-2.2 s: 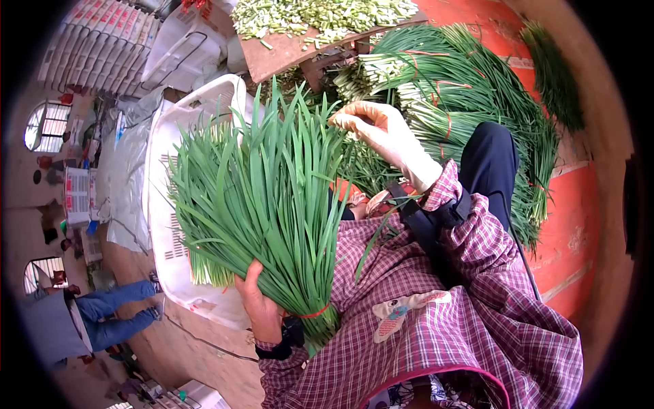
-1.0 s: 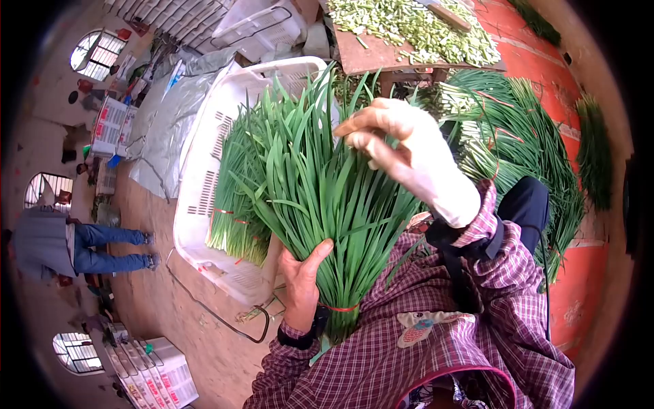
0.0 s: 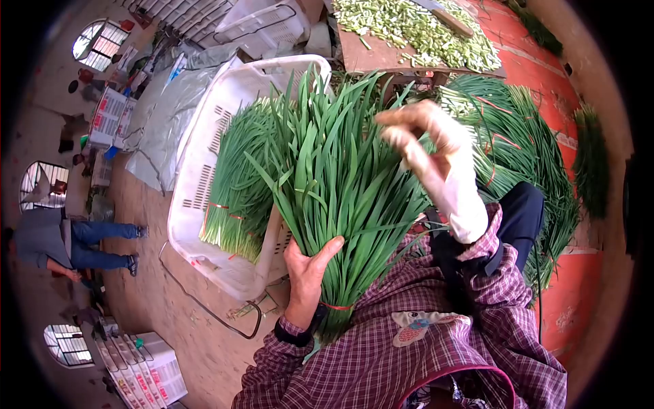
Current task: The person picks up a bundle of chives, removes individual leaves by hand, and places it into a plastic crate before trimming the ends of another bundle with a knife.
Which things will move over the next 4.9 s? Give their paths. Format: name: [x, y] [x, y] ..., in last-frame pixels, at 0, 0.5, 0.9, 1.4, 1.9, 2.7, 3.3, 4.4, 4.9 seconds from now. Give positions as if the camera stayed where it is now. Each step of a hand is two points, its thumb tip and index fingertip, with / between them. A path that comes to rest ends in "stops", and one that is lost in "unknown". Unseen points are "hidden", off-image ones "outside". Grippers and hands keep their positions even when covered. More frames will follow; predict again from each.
chive bundle with red tie: [337, 204] [332, 209] [354, 167] [411, 195] [348, 182] [342, 217] [346, 220] stops
left hand: [338, 235]/[328, 221] [332, 238]/[323, 222] [387, 214]/[331, 143] [382, 218]/[366, 184] [322, 235]/[320, 206] [316, 257]/[315, 240] [322, 259]/[325, 241] [317, 257]/[313, 236] [321, 256]/[318, 238]
right hand: [389, 133]/[386, 115] [386, 98]/[377, 92] [385, 187]/[352, 191] [386, 202]/[357, 193] [382, 240]/[370, 217] [421, 231]/[433, 236] [388, 144]/[381, 142] [379, 165]/[377, 168] [380, 168]/[377, 162]

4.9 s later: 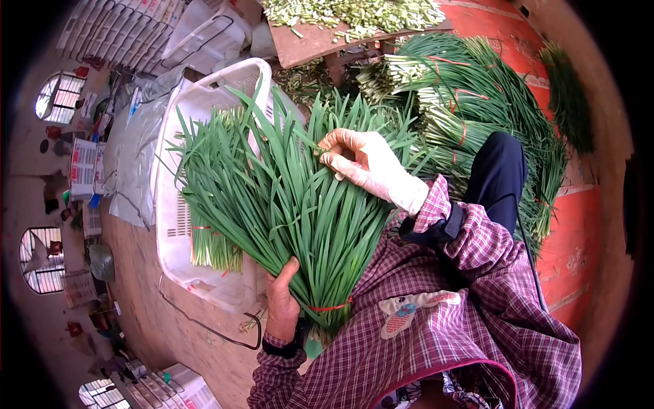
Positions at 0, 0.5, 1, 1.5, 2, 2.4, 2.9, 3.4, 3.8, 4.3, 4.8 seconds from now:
chive bundle with red tie: [312, 217] [315, 214] [316, 215] [316, 216] [310, 212] [339, 181] [353, 265] [347, 264] stops
left hand: [293, 257]/[288, 240] [295, 256]/[292, 240] [296, 255]/[293, 237] [299, 253]/[296, 237] [307, 254]/[304, 240] [338, 272]/[329, 252] [222, 240]/[225, 239] [238, 237]/[238, 238] [238, 235]/[239, 237] [236, 233]/[239, 234] [220, 229]/[223, 231]
right hand: [326, 157]/[324, 151] [380, 82]/[372, 83] [361, 207]/[357, 202] [346, 184]/[340, 174] [397, 113]/[393, 97] [286, 254]/[264, 234] [337, 231]/[349, 225] [335, 227]/[345, 223] [334, 226]/[345, 222] unknown

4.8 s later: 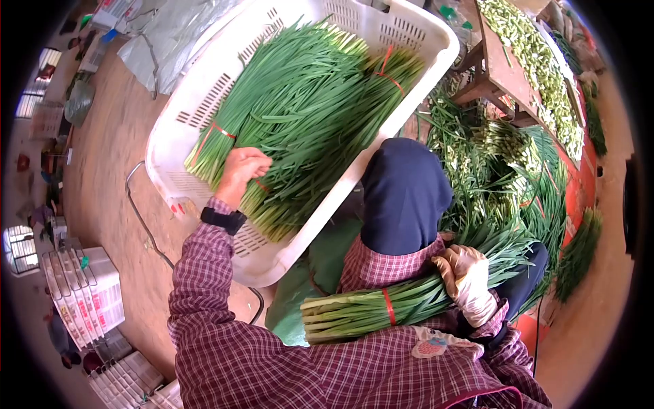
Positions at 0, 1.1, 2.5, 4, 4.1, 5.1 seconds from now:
chive bundle with red tie: [424, 296] [421, 295] [425, 293] [445, 296] stops
chive bundle with long-tailed red tie: [360, 121] [360, 121] [360, 121] [479, 15] [487, 38] [438, 152]
left hand: [268, 156]/[269, 160] [327, 200]/[333, 193] [355, 112]/[349, 98] [502, 160]/[612, 134] [524, 200]/[591, 230] [391, 238]/[390, 165]
right hand: [435, 258]/[438, 257] [433, 254]/[440, 257] [433, 257]/[436, 257] [579, 135]/[529, 96] [532, 113]/[482, 116] [522, 200]/[491, 170]

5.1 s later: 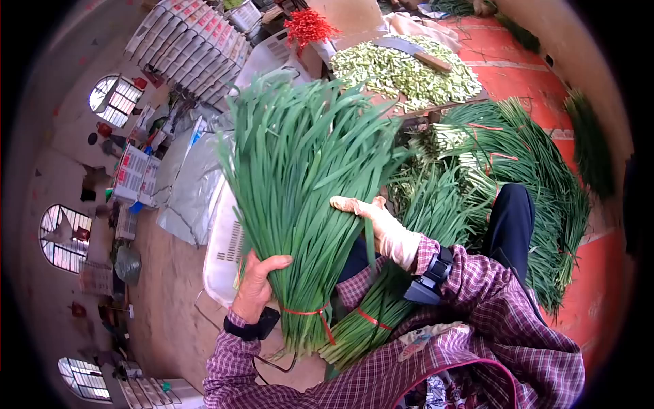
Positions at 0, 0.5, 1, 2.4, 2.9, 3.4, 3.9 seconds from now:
chive bundle with long-tailed red tie: [301, 210] [316, 216] [331, 221] [360, 232] [367, 225] [370, 227] [378, 228]
left hand: [286, 257]/[282, 229] [293, 254]/[288, 231] [320, 259]/[316, 240] [346, 268]/[319, 244] [348, 264]/[318, 242] [352, 268]/[321, 246] [353, 268]/[335, 248]
right hand: [339, 197]/[333, 195] [423, 180]/[417, 176] [402, 174]/[402, 161] [364, 195]/[369, 185] [439, 119]/[435, 123] [410, 155]/[406, 143] [421, 138]/[423, 130]

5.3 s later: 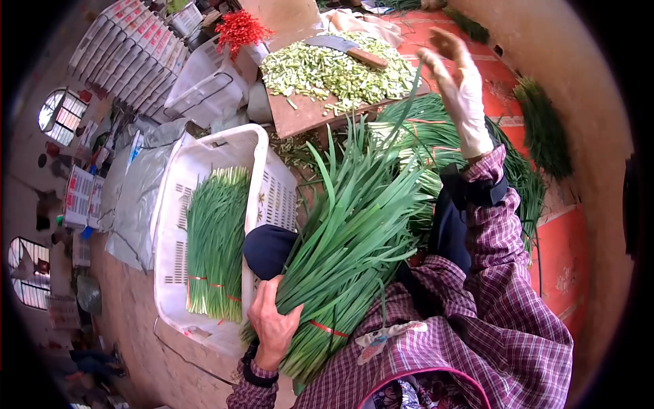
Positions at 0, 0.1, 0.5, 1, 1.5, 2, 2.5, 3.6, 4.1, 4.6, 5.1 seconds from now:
chive bundle with long-tailed red tie: [337, 240] [338, 242] [331, 244] [292, 244] [269, 244] [267, 242] [268, 244] [268, 245] [270, 240] [271, 251] [273, 249]
left hand: [300, 296]/[281, 274] [300, 296]/[282, 275] [299, 291]/[278, 272] [262, 264]/[257, 254] [230, 266]/[238, 257] [231, 268]/[236, 259] [231, 268]/[235, 259] [231, 269]/[235, 259] [233, 271]/[231, 262] [243, 273]/[240, 262] [242, 273]/[239, 262]
right hand: [423, 47]/[431, 28] [374, 97]/[369, 83] [333, 114]/[336, 112] [322, 182]/[313, 158] [298, 235]/[291, 217] [307, 191]/[307, 176] [293, 196]/[292, 182] [285, 213]/[290, 210] [376, 112]/[353, 120] [275, 174]/[274, 170] [286, 197]/[287, 185]

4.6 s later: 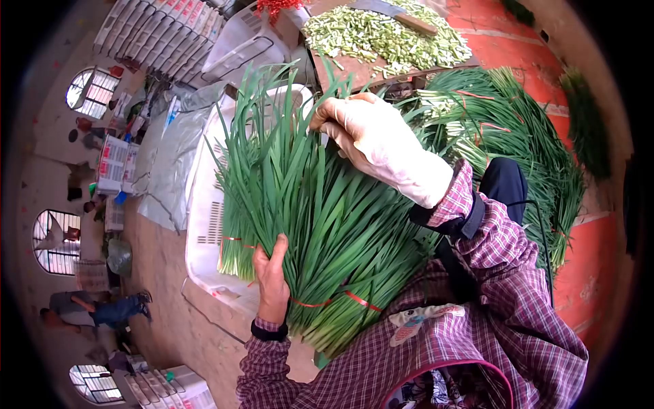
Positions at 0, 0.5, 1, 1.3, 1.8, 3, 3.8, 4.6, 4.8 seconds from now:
chive bundle with long-tailed red tie: [312, 213] [314, 211] [316, 210] [317, 210] [313, 204] [298, 210] [296, 217] [304, 206] [304, 206]
right hand: [324, 127]/[323, 124] [334, 154]/[335, 142] [359, 86]/[354, 87] [329, 161]/[338, 156] [393, 60]/[393, 48] [350, 181]/[345, 161] [266, 200]/[272, 190] [331, 131]/[335, 124] [326, 138]/[330, 129]

